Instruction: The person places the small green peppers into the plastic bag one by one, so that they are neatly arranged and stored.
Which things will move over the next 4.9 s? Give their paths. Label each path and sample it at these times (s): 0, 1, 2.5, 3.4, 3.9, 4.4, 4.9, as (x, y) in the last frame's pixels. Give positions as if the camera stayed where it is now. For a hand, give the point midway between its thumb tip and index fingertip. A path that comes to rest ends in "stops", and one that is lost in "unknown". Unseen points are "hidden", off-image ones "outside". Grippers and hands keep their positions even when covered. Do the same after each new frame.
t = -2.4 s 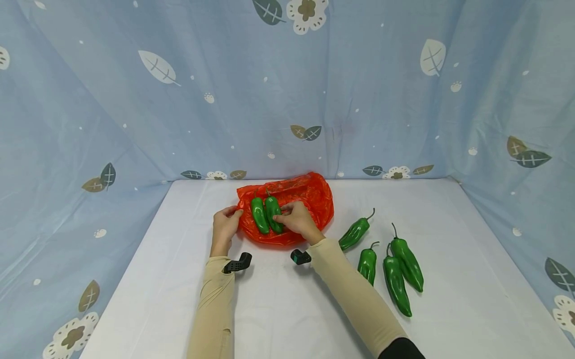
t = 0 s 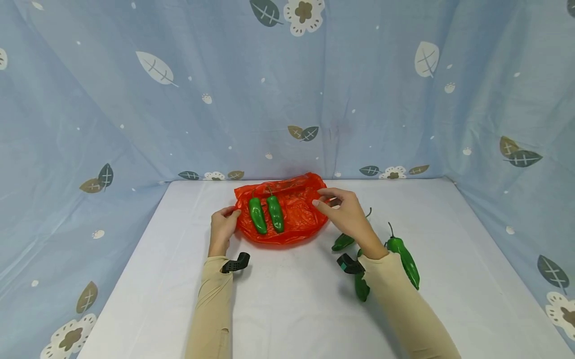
right hand: (314, 199) (373, 204) (418, 245) (411, 253) (410, 256) (408, 258) (407, 260)

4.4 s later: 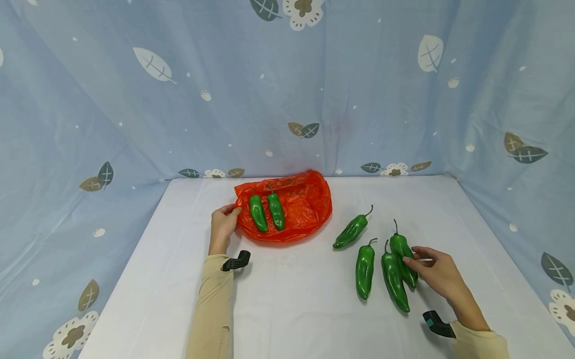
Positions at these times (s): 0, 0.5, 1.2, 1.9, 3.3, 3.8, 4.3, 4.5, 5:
small green pepper: (404, 259) (404, 259) (404, 258) (403, 244) (367, 209) (353, 200) (341, 196) (336, 195) (326, 196)
right hand: (410, 256) (409, 257) (410, 257) (408, 243) (373, 206) (357, 197) (345, 193) (340, 192) (329, 193)

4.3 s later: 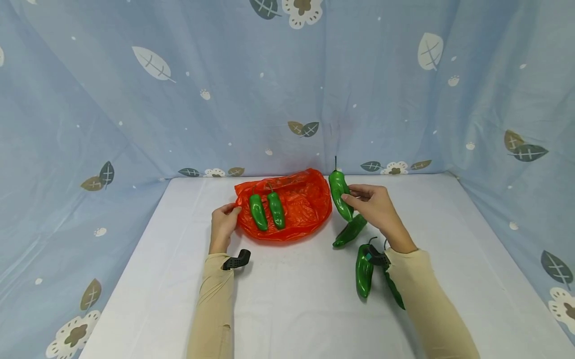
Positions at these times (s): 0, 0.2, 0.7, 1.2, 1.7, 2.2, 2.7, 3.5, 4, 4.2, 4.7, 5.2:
small green pepper: (341, 194) (336, 193) (326, 195) (318, 197) (307, 198) (297, 200) (290, 203) (284, 208) stops
right hand: (345, 192) (340, 191) (329, 192) (320, 193) (309, 196) (299, 198) (292, 201) (285, 207) (282, 208) (282, 208) (284, 206) (287, 201)

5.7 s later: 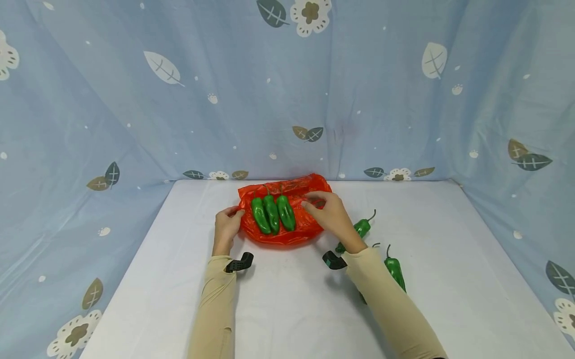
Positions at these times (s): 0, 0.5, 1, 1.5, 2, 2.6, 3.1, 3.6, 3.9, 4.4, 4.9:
right hand: (301, 201) (324, 200) (351, 203) (376, 213) (394, 227) (408, 247) (408, 260) (407, 267) (405, 271) (400, 276) (399, 279)

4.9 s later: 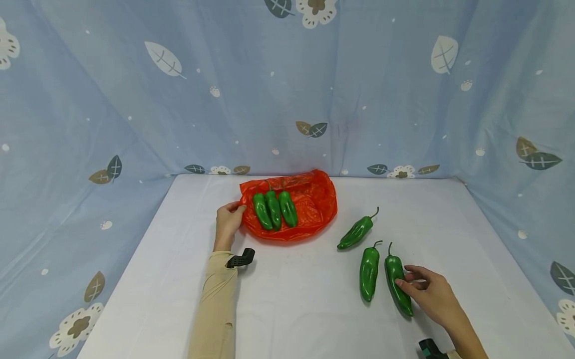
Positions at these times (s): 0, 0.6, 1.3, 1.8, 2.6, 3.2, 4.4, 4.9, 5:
small green pepper: (398, 284) (398, 284) (399, 284) (399, 281) (396, 268) (389, 253) (373, 230) (362, 221) (360, 219)
right hand: (401, 277) (401, 278) (402, 277) (402, 276) (398, 263) (391, 248) (376, 224) (365, 216) (363, 215)

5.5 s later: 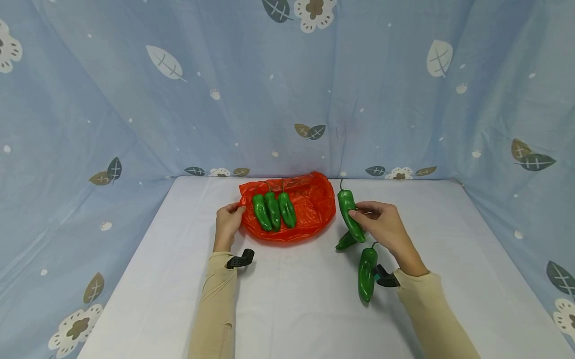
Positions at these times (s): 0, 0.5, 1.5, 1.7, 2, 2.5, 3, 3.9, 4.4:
small green pepper: (349, 215) (342, 210) (327, 205) (324, 204) (319, 204) (310, 202) (306, 201) (299, 207) (297, 209)
right hand: (352, 210) (344, 205) (328, 201) (325, 200) (320, 200) (312, 198) (307, 198) (300, 204) (298, 206)

